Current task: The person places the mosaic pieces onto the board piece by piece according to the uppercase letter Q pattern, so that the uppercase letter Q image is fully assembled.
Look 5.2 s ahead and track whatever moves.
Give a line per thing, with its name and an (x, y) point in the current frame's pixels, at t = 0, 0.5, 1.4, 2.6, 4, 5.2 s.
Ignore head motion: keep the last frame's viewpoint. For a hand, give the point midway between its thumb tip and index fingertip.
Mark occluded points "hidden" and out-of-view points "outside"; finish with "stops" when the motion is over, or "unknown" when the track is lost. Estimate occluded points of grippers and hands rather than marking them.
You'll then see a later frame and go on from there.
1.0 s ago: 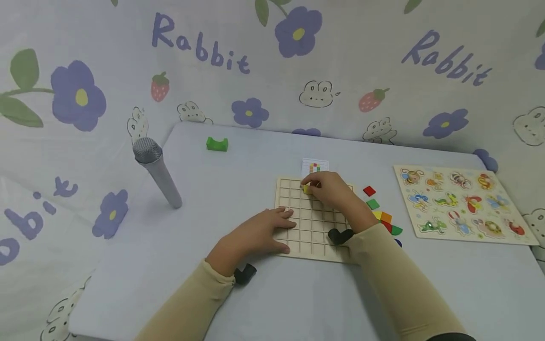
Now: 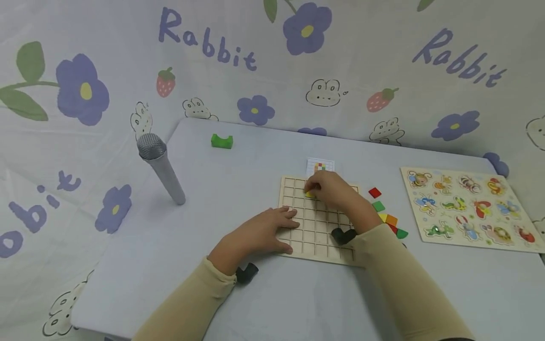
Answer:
red square tile: (375, 192) (375, 192) (373, 194) (321, 193) stops
yellow quarter-circle tile: (383, 217) (383, 217) (383, 217) hidden (383, 216) (333, 197)
right hand: (309, 191) (308, 193) (369, 185) (323, 189) (379, 214) (337, 193)

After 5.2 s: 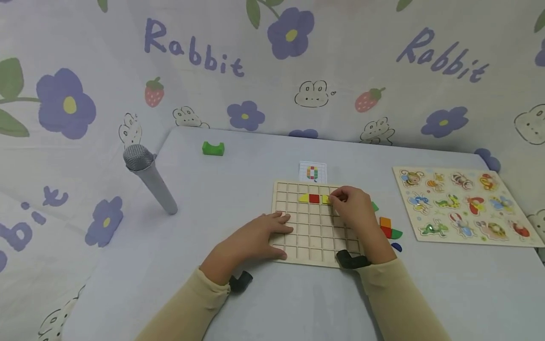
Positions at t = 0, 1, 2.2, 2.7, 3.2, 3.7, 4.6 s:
green square tile: (375, 207) (375, 207) (364, 203) (326, 207) stops
green square tile: (365, 224) (365, 224) (365, 224) (365, 224) (365, 224) (365, 224) (349, 212)
right hand: (330, 195) (381, 218) (360, 199) (327, 202) (329, 202) (362, 217) (350, 207)

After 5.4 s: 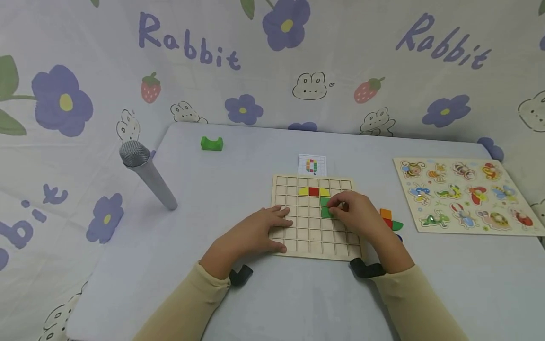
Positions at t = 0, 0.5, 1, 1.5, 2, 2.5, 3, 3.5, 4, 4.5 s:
orange square tile: (386, 214) (386, 214) (386, 214) (385, 214) (378, 203) (303, 197) stops
right hand: (328, 206) (343, 200) (385, 207) (380, 211) (369, 200) (307, 192) (306, 197) (358, 206) (367, 228) (366, 227)

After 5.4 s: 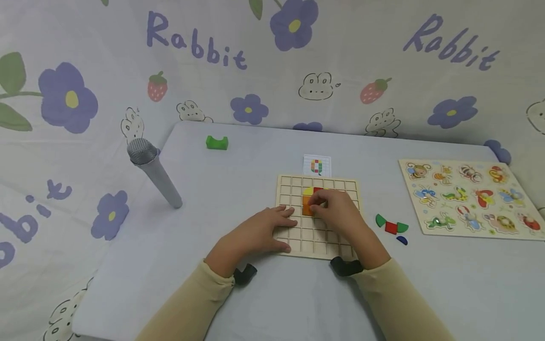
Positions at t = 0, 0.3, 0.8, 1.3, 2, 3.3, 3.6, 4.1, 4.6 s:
green quarter-circle tile: (380, 221) (380, 221) (380, 221) (380, 217) (324, 214) (307, 220) stops
right hand: (311, 203) (311, 207) (366, 202) (373, 217) (327, 209) (310, 217) (309, 218) (378, 212) (385, 224)

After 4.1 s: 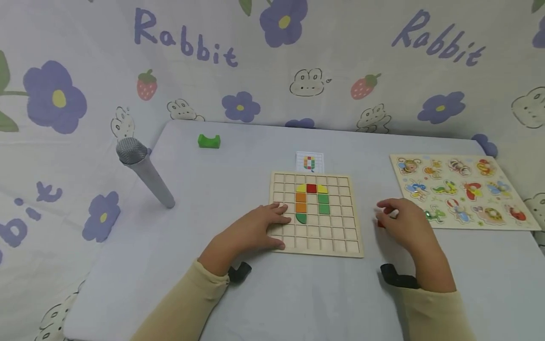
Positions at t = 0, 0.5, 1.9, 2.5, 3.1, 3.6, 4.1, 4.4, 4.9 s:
red square tile: (381, 224) (383, 222) (312, 219) stops
green quarter-circle tile: (393, 223) (393, 223) (393, 223) (393, 223) (392, 226) (389, 226) (334, 213) (324, 219) (325, 219)
right hand: (370, 207) (377, 219) (314, 213) (386, 209) (387, 221) (381, 222) (338, 208) (325, 212) (330, 212)

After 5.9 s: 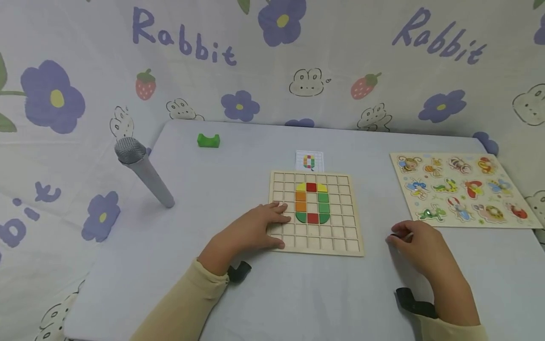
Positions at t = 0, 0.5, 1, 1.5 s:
dark blue semicircle tile: (394, 236) (386, 236) (326, 227) (325, 230)
right hand: (384, 231) (380, 232) (324, 226) (328, 227)

